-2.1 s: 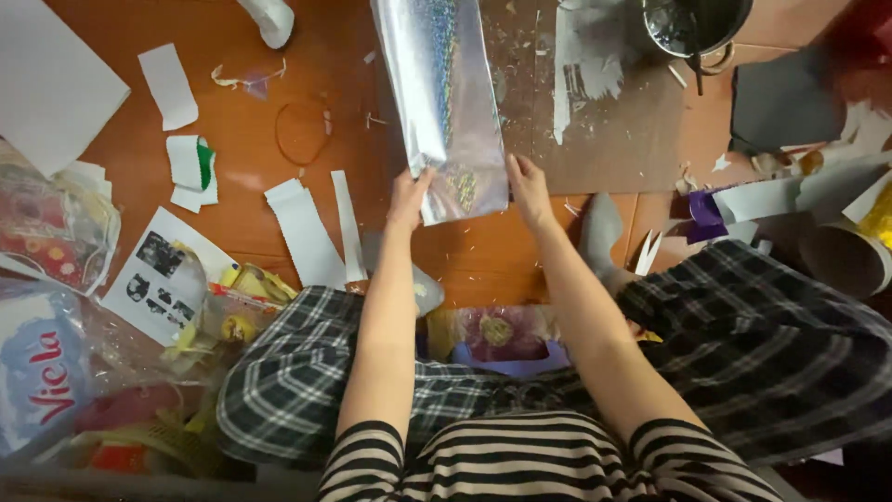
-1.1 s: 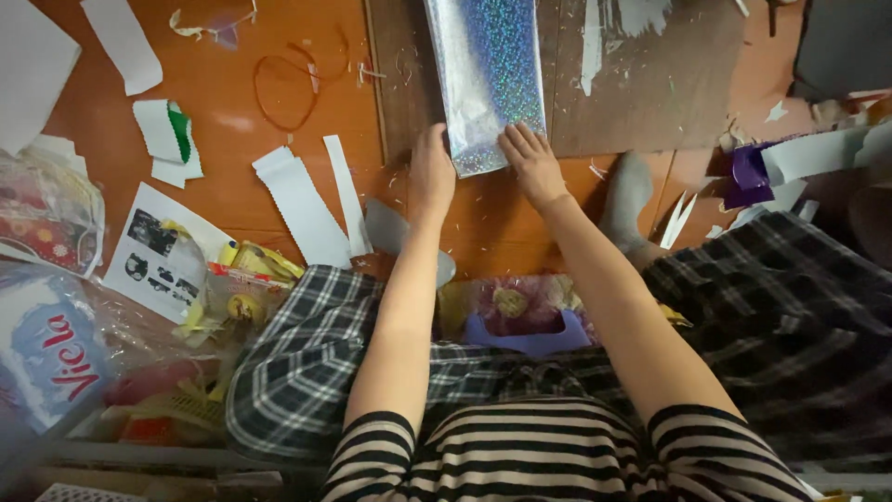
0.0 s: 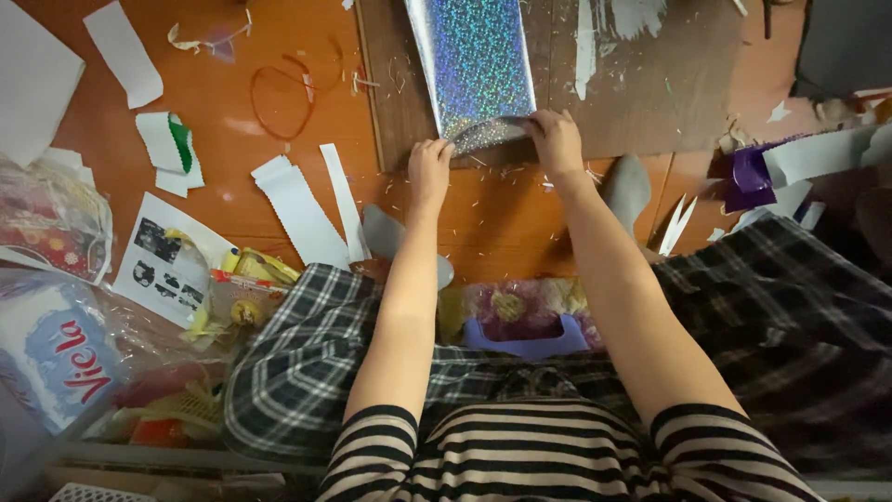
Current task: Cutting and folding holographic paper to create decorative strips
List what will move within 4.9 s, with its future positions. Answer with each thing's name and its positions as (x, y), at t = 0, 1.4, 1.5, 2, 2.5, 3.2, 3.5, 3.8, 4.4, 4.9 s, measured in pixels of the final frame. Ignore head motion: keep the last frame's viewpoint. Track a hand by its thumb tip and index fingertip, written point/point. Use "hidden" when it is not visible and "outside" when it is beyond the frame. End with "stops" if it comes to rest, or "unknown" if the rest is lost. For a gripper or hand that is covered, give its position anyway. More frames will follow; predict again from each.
large folded holographic sheet: (474, 45) (473, 52) (472, 50) (468, 52) (465, 53) (462, 73) (499, 105) (524, 145) (537, 188) (524, 184)
red-handled scissors: hidden hidden hidden hidden hidden hidden hidden (765, 402) (846, 424) outside
left hand: (457, 145)/(451, 148) (476, 156)/(491, 119) (485, 154)/(496, 120) (495, 157)/(502, 129) (493, 159)/(500, 128) (450, 186)/(435, 186) (407, 177)/(391, 172) (374, 184)/(378, 186) (384, 191)/(390, 190) (404, 184)/(407, 185)
right hand: (523, 124)/(525, 122) (525, 131)/(534, 115) (527, 131)/(534, 119) (534, 145)/(535, 129) (521, 174)/(510, 140) (485, 179)/(489, 171) (468, 216)/(471, 195) (890, 367)/(879, 351) (634, 278)/(652, 263) (812, 418)/(824, 407)

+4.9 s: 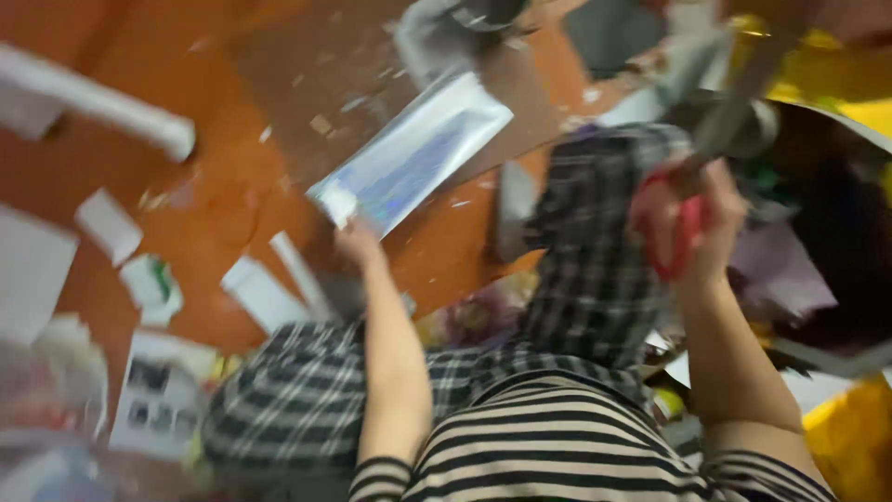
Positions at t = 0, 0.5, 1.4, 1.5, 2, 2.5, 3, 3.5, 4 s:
large folded holographic sheet: (411, 158) (400, 167) (423, 169) (423, 170) (432, 171) (433, 198) stops
red-handled scissors: (704, 153) (397, 257) (392, 245) (392, 245) (388, 231) (364, 210) (297, 36) (356, 11) (345, 55)
narrow holographic strip: hidden hidden hidden hidden hidden (326, 202) (160, 114) (229, 83) (197, 103)
left hand: (347, 218)/(351, 221) (344, 216)/(351, 226) (365, 224)/(371, 234) (366, 225)/(372, 236) (374, 221)/(384, 232) (333, 215)/(341, 215) (68, 131)/(73, 123) (147, 119)/(165, 126) (265, 121)/(269, 135)
right hand: (640, 192)/(644, 183) (384, 266)/(401, 285) (379, 250)/(389, 265) (378, 250)/(387, 264) (372, 231)/(380, 242) (339, 239)/(352, 230) (284, 129)/(283, 72) (328, 113)/(338, 53) (314, 141)/(324, 82)

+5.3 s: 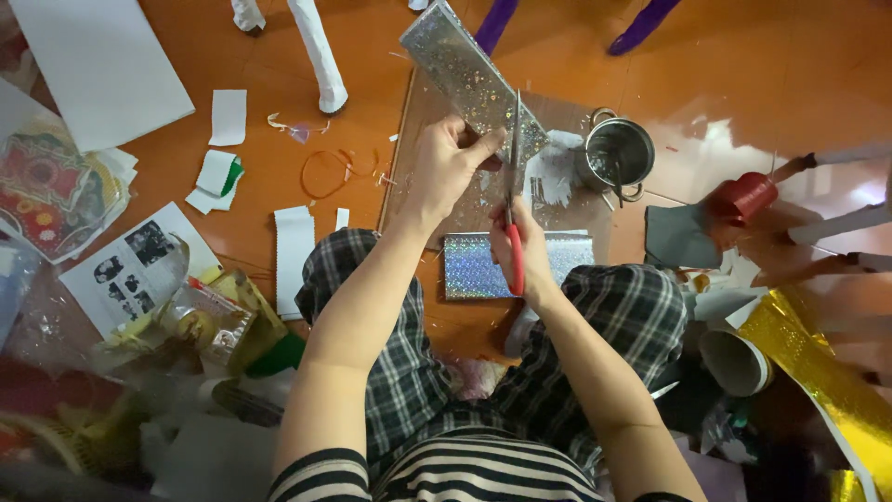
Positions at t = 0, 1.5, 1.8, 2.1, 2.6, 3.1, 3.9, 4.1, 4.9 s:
red-handled scissors: (513, 195) (537, 184) (546, 184) (545, 183) (548, 181) (535, 184) (523, 194) (519, 196) (515, 199)
narrow holographic strip: (474, 86) (485, 121) (494, 138) (490, 122) (490, 118) (496, 73) (528, 80) (525, 85) (520, 114)
left hand: (516, 130)/(493, 155) (535, 141)/(519, 142) (542, 153)/(527, 157) (539, 142)/(529, 152) (554, 156)/(537, 149) (539, 137)/(505, 106) (521, 147)/(496, 93) (515, 154)/(499, 102) (512, 164)/(500, 151)
right hand: (496, 232)/(490, 217) (507, 212)/(502, 201) (515, 211)/(513, 195) (509, 219)/(506, 206) (510, 210)/(510, 200) (501, 222)/(499, 208) (501, 238)/(501, 228) stops

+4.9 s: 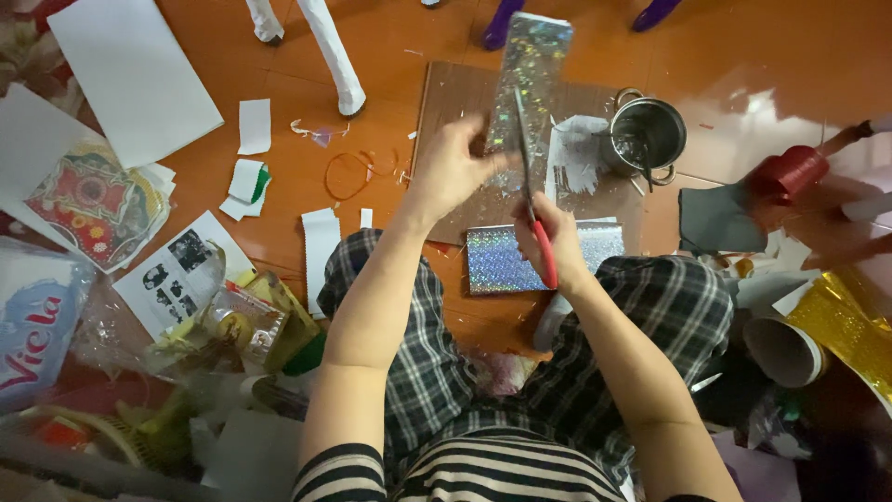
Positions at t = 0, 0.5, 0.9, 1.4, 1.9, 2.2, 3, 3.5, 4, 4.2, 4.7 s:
red-handled scissors: (528, 188) (526, 187) (532, 192) (539, 182) (540, 186) (542, 182) (530, 183) (531, 181) (537, 179) (535, 178) (499, 181)
narrow holographic strip: (525, 100) (530, 120) (528, 119) (529, 124) (526, 142) (528, 139) (526, 154) (524, 173) (514, 195) (511, 196) (454, 186)
left hand: (520, 153)/(508, 140) (526, 139)/(501, 148) (541, 134)/(517, 148) (537, 140)/(526, 138) (536, 123)/(521, 132) (531, 121)/(514, 144) (526, 122)/(516, 146) (524, 139)/(519, 166) (532, 152)/(521, 152) (530, 151)/(519, 151) (486, 140)/(481, 132)
right hand: (517, 223)/(513, 217) (516, 222)/(509, 217) (510, 214)/(504, 220) (516, 211)/(512, 212) (512, 210)/(499, 220) (512, 214)/(498, 212) (508, 218)/(504, 219) (515, 217)/(512, 215) (506, 212)/(501, 190) (500, 213)/(502, 185) (481, 216)/(486, 213)

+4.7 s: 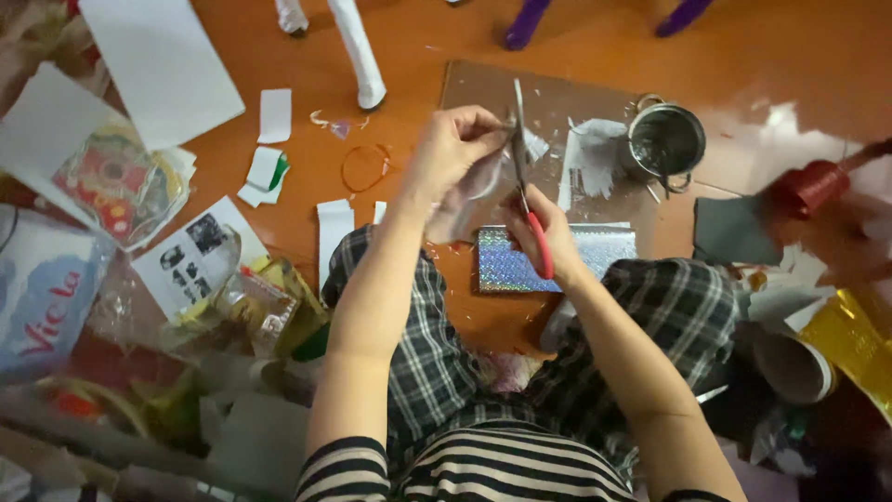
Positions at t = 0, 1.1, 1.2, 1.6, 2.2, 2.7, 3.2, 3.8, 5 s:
red-handled scissors: (521, 181) (375, 89) (432, 88) (547, 120) (531, 172) (528, 176) stops
narrow holographic strip: (477, 184) (355, 168) (408, 160) (479, 127) (503, 149) (492, 142) (495, 158) (498, 145) (494, 152)
left hand: (511, 139)/(506, 131) (353, 102)/(350, 103) (410, 98)/(406, 95) (498, 116)/(485, 113) (520, 143)/(506, 139) (513, 130)/(498, 132) (509, 152)/(501, 147) (516, 135)/(503, 139) (507, 147)/(497, 145)
right hand: (501, 215)/(506, 213) (367, 138)/(376, 114) (417, 139)/(425, 114) (520, 154)/(521, 154) (515, 195)/(510, 203) (512, 198)/(504, 200) (513, 201)/(508, 202) (504, 198)/(508, 190) (507, 199)/(508, 202)

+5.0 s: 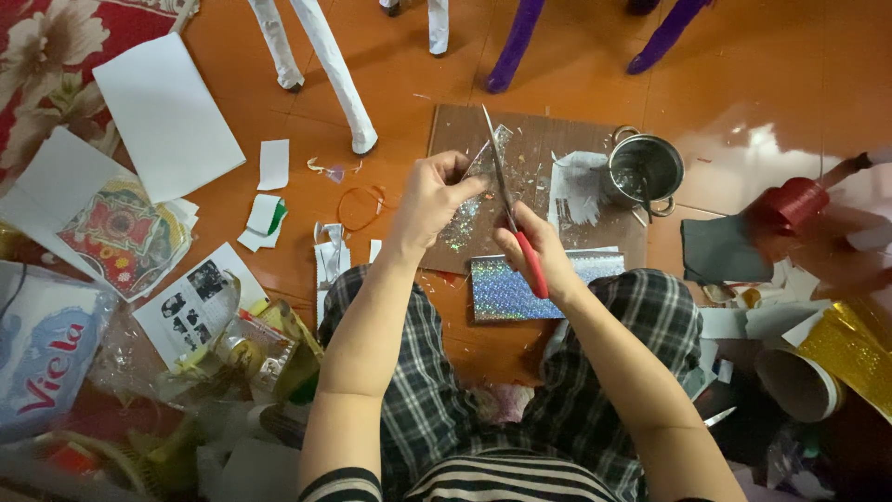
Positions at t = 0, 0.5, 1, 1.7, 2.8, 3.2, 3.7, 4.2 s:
narrow holographic strip: (478, 188) (481, 177) (481, 174) (475, 181) (487, 171) stops
left hand: (490, 183)/(480, 181) (495, 166)/(486, 170) (497, 167)/(486, 170) (488, 178)/(479, 180) (501, 166)/(489, 177) (500, 163)/(489, 176) (496, 173)/(482, 182) (493, 179)/(484, 175)

